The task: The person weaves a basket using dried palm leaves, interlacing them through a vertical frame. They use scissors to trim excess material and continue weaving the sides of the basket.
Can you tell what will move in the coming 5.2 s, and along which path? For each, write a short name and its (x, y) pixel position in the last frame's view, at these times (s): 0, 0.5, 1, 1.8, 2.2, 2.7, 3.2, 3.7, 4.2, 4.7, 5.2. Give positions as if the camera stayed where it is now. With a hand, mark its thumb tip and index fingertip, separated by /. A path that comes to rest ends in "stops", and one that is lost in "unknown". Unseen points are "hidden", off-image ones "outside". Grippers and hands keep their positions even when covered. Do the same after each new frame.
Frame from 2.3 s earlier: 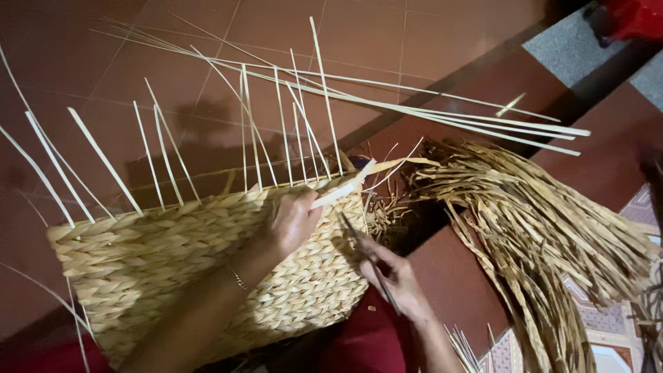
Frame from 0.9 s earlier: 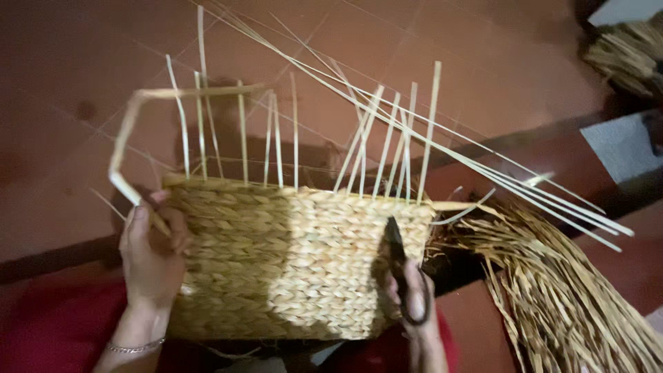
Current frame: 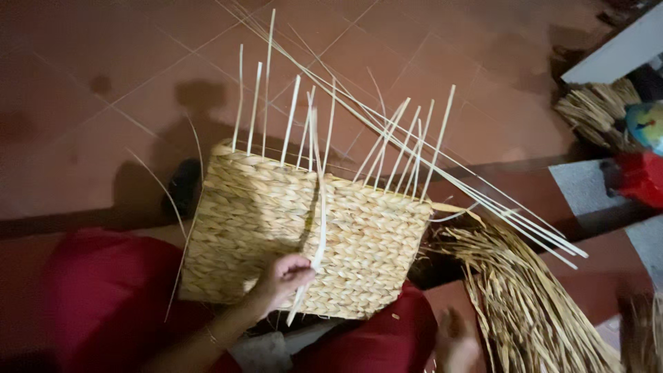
woven basket on wire frame: (306, 236) (306, 236) (306, 236) (359, 232) (463, 179) (376, 216) (320, 222) (328, 214) (353, 218) (354, 218) (329, 212)
black scissors: (416, 323) (434, 347) stops
dried palm leaf strip: (322, 212) (413, 301) (493, 332) (473, 334) stops
left hand: (312, 275)/(311, 275) (321, 304)/(326, 293) (358, 169)/(346, 130) (345, 167)/(333, 172) (381, 103)/(375, 115) (326, 210)/(328, 215) (323, 270)/(321, 269) (332, 251)/(335, 240) (355, 250)/(358, 228) (364, 235)/(363, 228) (359, 193)/(357, 189)
right hand: (444, 306)/(453, 305) (409, 285)/(405, 274) (473, 309)/(499, 304) (396, 224)/(398, 213) (444, 171)/(448, 162) (435, 233)/(411, 221) (410, 285)/(414, 277) (385, 274)/(416, 251) (365, 238)/(369, 225) (361, 239)/(365, 220) (356, 210)/(350, 209)

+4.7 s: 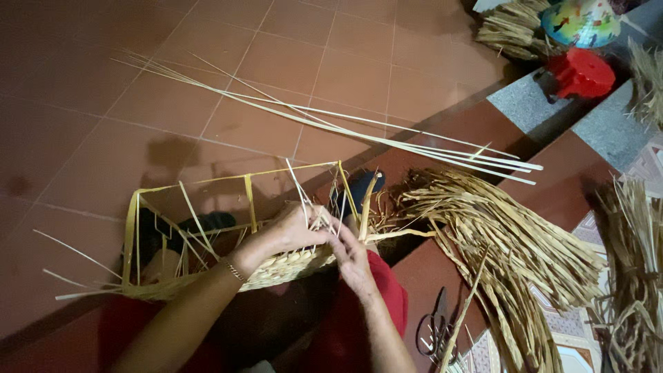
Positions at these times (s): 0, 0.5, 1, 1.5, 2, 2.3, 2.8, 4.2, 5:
left hand: (330, 235)/(328, 228) (314, 194)/(312, 190) (316, 191)/(318, 186) (344, 207)/(337, 182) (354, 225)/(347, 222) (333, 235)/(325, 233) (305, 257)/(302, 256) (317, 254)/(314, 263) (289, 195)/(288, 194)
right hand: (330, 240)/(329, 219) (320, 212)/(315, 213) (326, 216)/(320, 215) (335, 222)/(332, 220) (326, 241)/(333, 223) (323, 252)/(327, 239) (315, 258)/(315, 253) (323, 264)/(333, 263) (362, 257)/(367, 246)

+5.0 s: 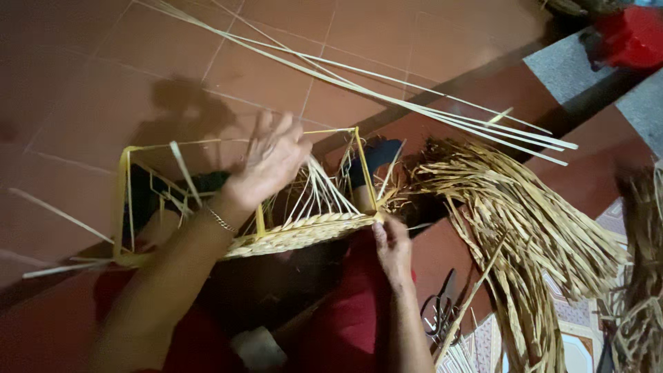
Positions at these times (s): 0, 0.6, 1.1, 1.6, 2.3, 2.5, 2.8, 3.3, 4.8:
woven basket on wire frame: (249, 209) (248, 205) (246, 204) (244, 202) (248, 207) (247, 205) (247, 206) (257, 198) (285, 197)
left hand: (300, 154)/(299, 152) (307, 212)/(305, 197) (299, 189)/(296, 192) (298, 191)/(294, 195) (313, 224)/(307, 203) (311, 213)/(308, 209) (303, 202)/(300, 195) (306, 244)/(286, 209) (249, 230)/(241, 232)
right hand: (376, 225)/(382, 213) (347, 203)/(349, 198) (349, 183)/(356, 179) (352, 175)/(355, 175) (368, 209)/(372, 206) (329, 216)/(338, 205) (324, 198)/(333, 195) (344, 227)/(347, 224) (260, 233)/(263, 229)

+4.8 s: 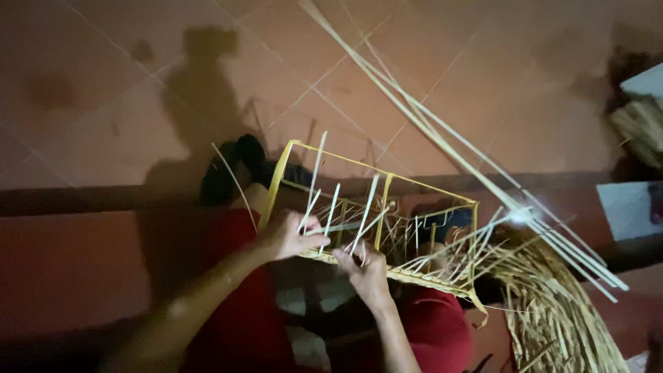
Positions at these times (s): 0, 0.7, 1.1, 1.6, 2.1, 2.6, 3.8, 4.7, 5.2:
woven basket on wire frame: (368, 230) (354, 284) (363, 269) (367, 237) (369, 230) (369, 228) stops
left hand: (324, 245)/(314, 242) (312, 332)/(313, 331) (318, 304)/(317, 306) (329, 274)/(324, 251) (346, 247)/(340, 230) (341, 229)/(338, 222) (291, 268)/(303, 256) (308, 240)/(317, 243) (304, 238)/(307, 238)
right hand: (335, 253)/(336, 249) (362, 331)/(344, 333) (346, 327)/(347, 309) (324, 278)/(328, 253) (312, 246)/(317, 232) (319, 240)/(326, 223) (321, 258)/(325, 257) (321, 255)/(328, 255) (363, 253)/(365, 251)

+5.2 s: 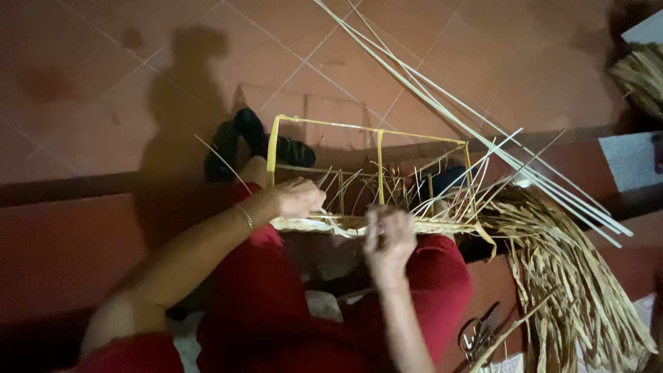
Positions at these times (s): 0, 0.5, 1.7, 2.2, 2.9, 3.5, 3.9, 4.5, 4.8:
woven basket on wire frame: (368, 190) (365, 191) (368, 191) (365, 188) (364, 194) (345, 202) (337, 196) (340, 213) (339, 213)
left hand: (309, 208)/(312, 209) (302, 160)/(307, 158) (297, 207)/(294, 198) (292, 179)/(295, 182) (269, 179)/(270, 163) (245, 214)/(246, 206) (241, 149)/(239, 150) (237, 135)/(235, 150) (240, 133)/(229, 125)
right hand: (368, 214)/(369, 212) (369, 221)/(371, 209) (367, 209)/(368, 211) (367, 204)/(369, 201) (372, 201)/(372, 192) (442, 229)/(444, 225) (444, 208)/(443, 204) (463, 231)/(467, 239) (461, 250)/(468, 247)

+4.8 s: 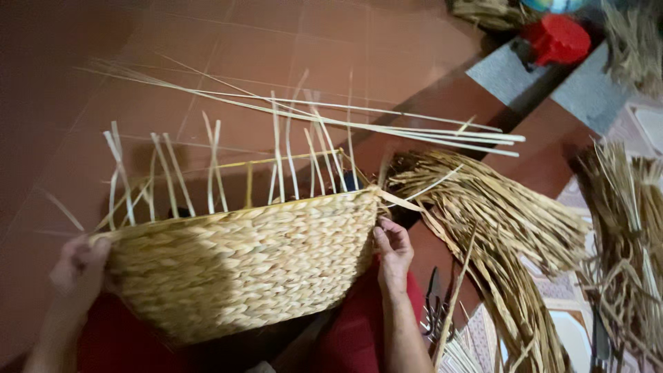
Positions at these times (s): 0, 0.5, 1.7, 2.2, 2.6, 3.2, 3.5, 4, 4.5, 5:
woven basket on wire frame: (243, 261) (236, 262) (249, 254) (247, 257) (247, 256) (253, 258) (258, 256) (254, 256) stops
left hand: (102, 242)/(94, 239) (308, 231)/(309, 226) (363, 199)/(367, 191) (362, 181)/(360, 174) (368, 131)/(356, 96) (356, 70)/(370, 58) (357, 25)/(351, 18) (354, 156)/(357, 156) (353, 185)/(359, 180) (350, 183)/(357, 181)
right hand: (380, 230)/(384, 224) (385, 211)/(382, 211) (394, 174)/(395, 168) (371, 210)/(371, 194) (368, 200)/(369, 196) (364, 213)/(377, 197) (360, 213)/(377, 198) (365, 218)/(373, 217) (357, 225)/(361, 206) (357, 222)/(359, 207)

